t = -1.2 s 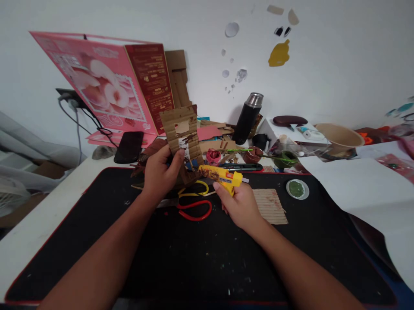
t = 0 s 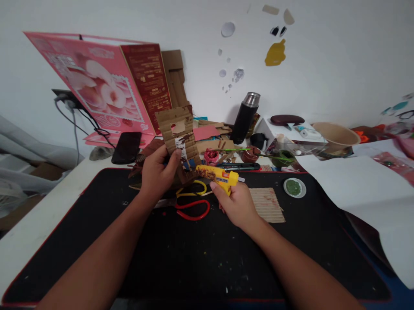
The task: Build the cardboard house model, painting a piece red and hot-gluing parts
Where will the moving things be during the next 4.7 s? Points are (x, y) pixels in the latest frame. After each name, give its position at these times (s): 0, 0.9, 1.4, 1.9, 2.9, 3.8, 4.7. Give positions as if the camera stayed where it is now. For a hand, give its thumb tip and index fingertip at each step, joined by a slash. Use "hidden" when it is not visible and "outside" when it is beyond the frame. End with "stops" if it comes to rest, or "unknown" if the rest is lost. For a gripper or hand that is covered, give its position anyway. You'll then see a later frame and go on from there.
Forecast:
cardboard wall panel with window cutouts: (180, 146) (170, 141) (175, 143) stops
left hand: (179, 150)/(182, 156) (173, 144)/(176, 148) (177, 148)/(180, 151) stops

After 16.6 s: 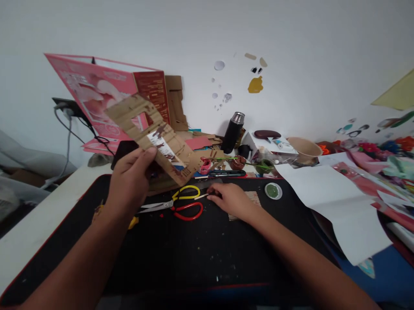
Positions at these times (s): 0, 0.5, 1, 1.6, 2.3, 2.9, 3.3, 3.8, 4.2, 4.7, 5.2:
cardboard wall panel with window cutouts: (155, 140) (197, 143) (194, 150) (191, 154) (207, 167) (209, 169) stops
thin wooden stick: (202, 196) (197, 197) (198, 198) (215, 176) (207, 186) stops
left hand: (158, 148)/(157, 159) (197, 147)/(194, 157) (195, 154)/(193, 159) (191, 156)/(189, 162) (207, 167)/(205, 174) (209, 169)/(207, 174) stops
right hand: (208, 197)/(208, 193) (202, 195)/(201, 188) (203, 198)/(203, 195) (219, 178)/(220, 180) (211, 187)/(211, 185) stops

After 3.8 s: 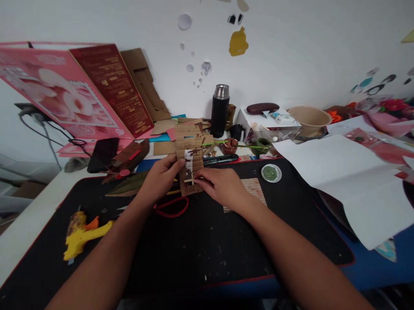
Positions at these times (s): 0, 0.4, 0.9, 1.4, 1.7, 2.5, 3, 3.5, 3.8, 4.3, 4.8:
cardboard wall panel with window cutouts: (190, 158) (190, 159) (190, 159) (190, 159) (191, 159) (188, 159) (179, 152) (182, 153) (181, 152) (184, 152) (187, 152)
thin wooden stick: (190, 180) (190, 180) (190, 181) (191, 181) (190, 181) (190, 179) (187, 170) (190, 172) (189, 171) (192, 173) (195, 171)
left hand: (190, 160)/(191, 164) (189, 159)/(190, 165) (188, 160)/(190, 166) (190, 161)/(191, 165) (190, 161)/(191, 166) (189, 159)/(189, 164) (177, 152)/(180, 154) (180, 153)/(184, 153) (179, 153)/(183, 152) (182, 153)/(186, 157) (183, 154)/(187, 158)
right hand: (195, 181)/(194, 179) (195, 181)/(193, 179) (194, 181)/(192, 179) (195, 181)/(194, 179) (195, 181)/(195, 180) (195, 177)/(195, 175) (202, 168)/(201, 169) (201, 170)/(201, 170) (205, 164)/(205, 167) (201, 164)/(204, 172) (204, 161)/(210, 173)

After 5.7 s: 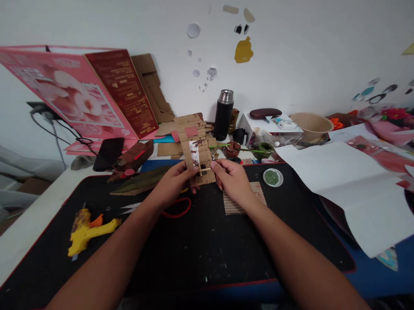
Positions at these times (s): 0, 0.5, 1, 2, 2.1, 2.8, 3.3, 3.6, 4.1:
right hand: (210, 162)/(214, 174) (212, 158)/(216, 174) (204, 166)/(205, 169) stops

